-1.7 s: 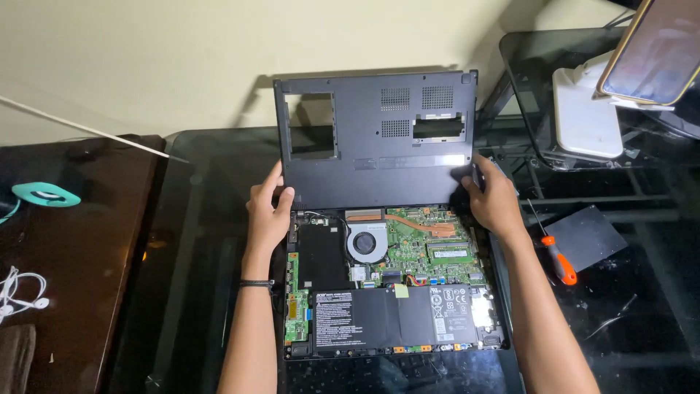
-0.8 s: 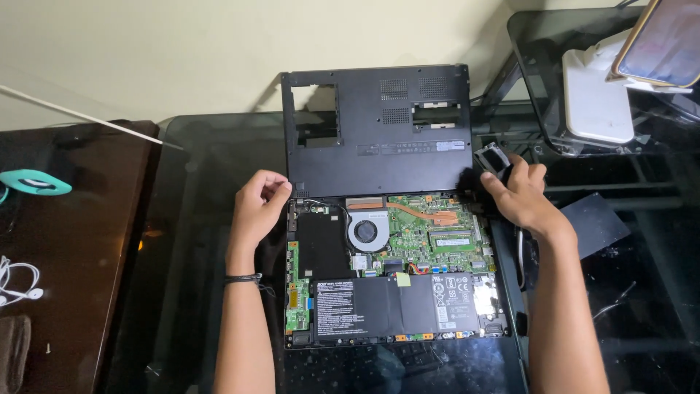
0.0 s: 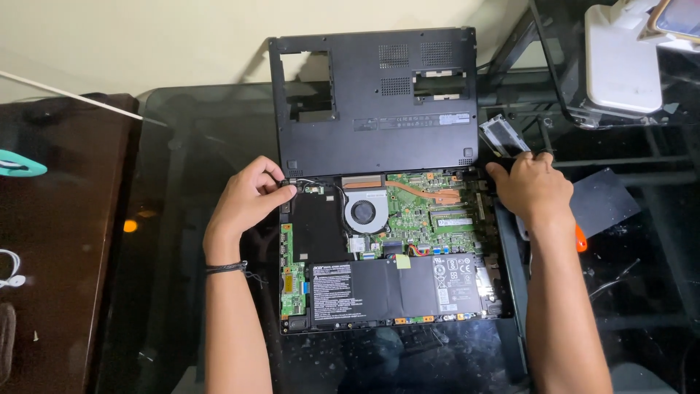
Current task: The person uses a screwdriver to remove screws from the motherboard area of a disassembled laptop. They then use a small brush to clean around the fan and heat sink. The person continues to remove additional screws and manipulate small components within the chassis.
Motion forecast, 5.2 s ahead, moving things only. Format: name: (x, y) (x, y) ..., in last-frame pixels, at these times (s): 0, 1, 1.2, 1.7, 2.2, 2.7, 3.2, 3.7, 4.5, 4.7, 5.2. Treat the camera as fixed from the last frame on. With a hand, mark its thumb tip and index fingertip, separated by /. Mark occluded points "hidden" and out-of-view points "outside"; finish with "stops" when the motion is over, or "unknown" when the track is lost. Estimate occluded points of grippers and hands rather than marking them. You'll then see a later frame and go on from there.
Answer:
black precision screwdriver with blue cap: hidden hidden hidden (555, 163) (516, 172) (468, 201) (461, 214) (499, 209) (565, 209) (567, 214) (476, 207)
left hand: (292, 191)/(279, 187) (292, 189)/(280, 186) (293, 188)/(280, 187) (290, 187)/(279, 186) (287, 187)/(277, 188) (319, 179)/(320, 156) (407, 211)/(412, 205) (410, 221)/(421, 203) (321, 229)/(333, 215) (300, 222)/(305, 211) (298, 228)/(296, 223)
right hand: (489, 160)/(527, 165) (540, 190)/(553, 199) (523, 192)/(533, 182) (574, 180)/(575, 162) (527, 201)/(512, 175) (485, 225)/(473, 199) (471, 226)/(492, 208) (544, 212)/(553, 195) (596, 205)/(584, 192) (598, 203)/(587, 199) (509, 213)/(521, 194)

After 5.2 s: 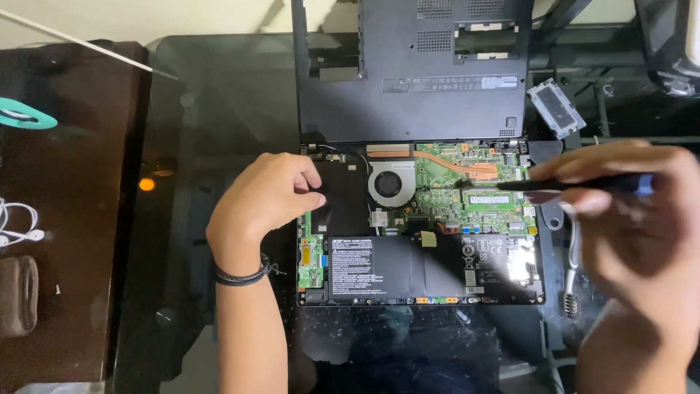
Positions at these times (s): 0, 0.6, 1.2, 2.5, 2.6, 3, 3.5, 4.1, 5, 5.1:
black precision screwdriver with blue cap: (530, 185) (537, 199) (474, 229) (462, 224) (461, 225) (498, 213) (545, 209) (561, 222) (519, 226) (515, 225)
left hand: (319, 198)/(316, 192) (355, 207)/(374, 201) (356, 194)/(361, 200) (352, 190)/(353, 198) (355, 194)/(351, 202) (360, 208)/(358, 204) (362, 208)/(359, 202) (358, 208)/(351, 204) (430, 223)/(428, 220) (429, 226)/(425, 221)
right hand: (574, 194)/(591, 172) (510, 198)/(507, 189) (409, 222)/(413, 212) (400, 223)/(397, 206) (399, 223)/(395, 206) (427, 202)/(427, 188) (465, 189)/(463, 177) (474, 211)/(485, 212) (451, 234)/(453, 228) (450, 234)/(453, 227)

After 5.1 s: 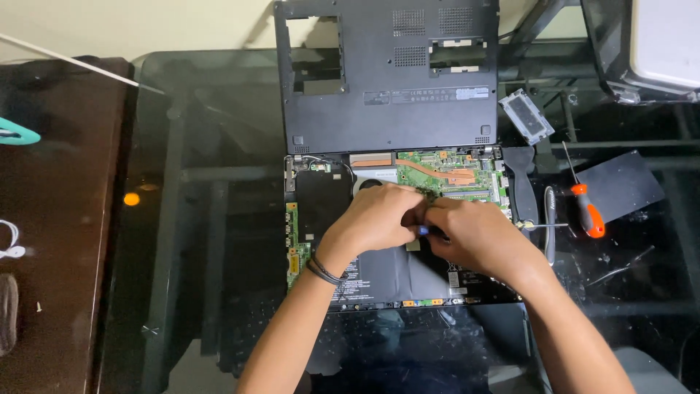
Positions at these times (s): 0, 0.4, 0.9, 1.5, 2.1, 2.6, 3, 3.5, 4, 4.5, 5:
black precision screwdriver with blue cap: (492, 228) (495, 225) (495, 223) (500, 220) (493, 224) (490, 225) (485, 223) (524, 219) (576, 208) (580, 204) (509, 226)
left hand: (411, 231)/(408, 227) (411, 231)/(410, 227) (410, 226)/(414, 228) (415, 229)/(415, 237) (413, 232)/(409, 236) (414, 230)/(413, 232) (414, 228)/(411, 236) (414, 237)/(418, 240) (411, 224)/(408, 226) (411, 225)/(409, 232) (349, 223)/(350, 214)
right hand: (432, 238)/(435, 232) (437, 236)/(443, 231) (442, 239)/(446, 238) (441, 234)/(445, 236) (428, 235)/(443, 244) (435, 244)/(441, 232) (434, 240)/(448, 244) (457, 226)/(465, 227) (498, 208)/(512, 184) (498, 206)/(508, 176) (439, 253)/(433, 233)

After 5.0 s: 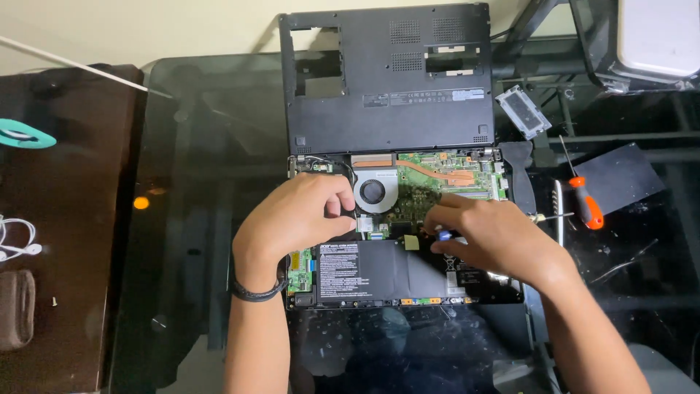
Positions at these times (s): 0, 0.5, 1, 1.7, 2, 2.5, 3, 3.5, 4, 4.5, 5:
black precision screwdriver with blue cap: (506, 224) (461, 225) (457, 227) (486, 213) (479, 216) (479, 219) (480, 224) (482, 226) (488, 229) (475, 230) (471, 228)
left hand: (348, 221)/(350, 212) (348, 222)/(349, 217) (341, 223)/(343, 216) (377, 227)/(387, 219) (379, 228)/(387, 222) (383, 227)/(386, 233) (383, 228)/(379, 242) (380, 231)/(379, 235) (380, 245)/(389, 232) (377, 236)/(388, 231) (376, 236)/(386, 225)
right hand: (437, 251)/(432, 231) (425, 233)/(416, 225) (423, 237)/(415, 227) (431, 226)/(430, 221) (424, 225)/(424, 225) (419, 235)/(417, 234) (423, 239)/(419, 237) (423, 241)/(415, 235) (431, 246)/(416, 233) (430, 240)/(413, 229) (429, 239)/(418, 232)

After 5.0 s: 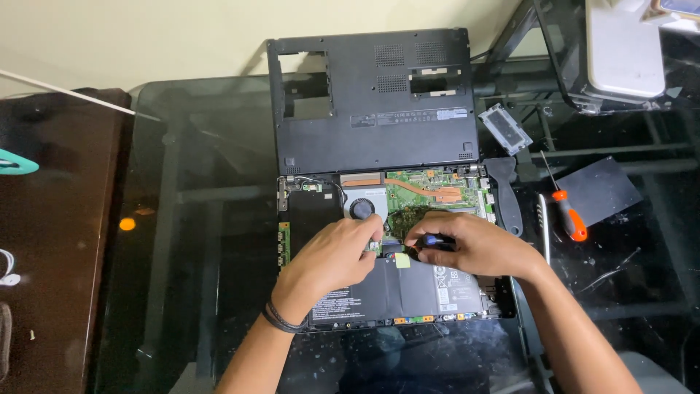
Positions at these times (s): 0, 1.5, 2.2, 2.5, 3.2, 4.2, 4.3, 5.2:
black precision screwdriver with blue cap: (459, 244) (460, 244) (431, 250) (438, 246) (381, 180) (338, 161) (346, 160) (425, 178)
left hand: (366, 254)/(376, 243) (368, 243)/(374, 248) (371, 251)/(377, 228) (370, 250)/(376, 225) (375, 200)/(367, 220) (350, 182)/(359, 206) (357, 186)/(366, 211) (376, 236)/(375, 232)
right hand: (418, 256)/(408, 250) (414, 251)/(407, 249) (394, 263)/(392, 254) (402, 258)/(396, 237) (421, 229)/(413, 220) (388, 252)/(385, 254) (389, 247)/(383, 244) (416, 184)/(410, 188)

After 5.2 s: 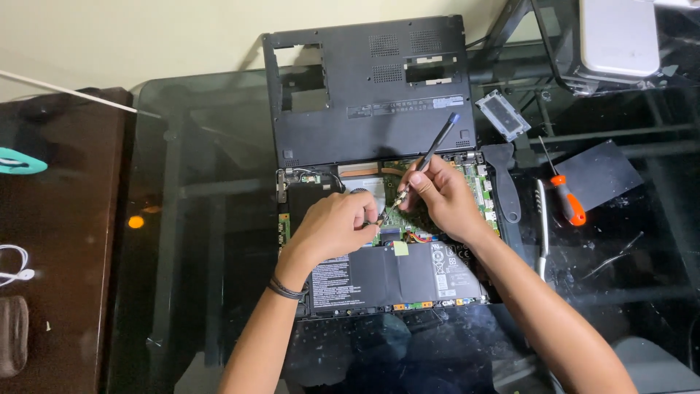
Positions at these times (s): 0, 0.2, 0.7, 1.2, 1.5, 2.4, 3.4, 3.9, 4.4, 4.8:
black precision screwdriver with blue cap: (421, 167) (423, 167) (435, 162) (434, 161) (434, 162) (433, 162) (433, 162) (434, 163) (444, 159) (463, 152)
left hand: (373, 225)/(373, 222) (368, 234)/(375, 237) (375, 239)/(381, 234) (362, 218)/(369, 237) (374, 239)/(371, 242) (380, 250)/(378, 234) (380, 253)/(379, 241) (375, 243)/(376, 238) (381, 244)/(392, 236) (378, 237)/(387, 225)
right hand: (412, 173)/(406, 178) (412, 171)/(408, 176) (427, 160)/(420, 166) (429, 158)/(421, 166) (427, 159)/(421, 166) (427, 159)/(422, 167) (427, 160)/(421, 166) (429, 159)/(422, 166) (442, 153)/(432, 162) (455, 152)/(447, 154)

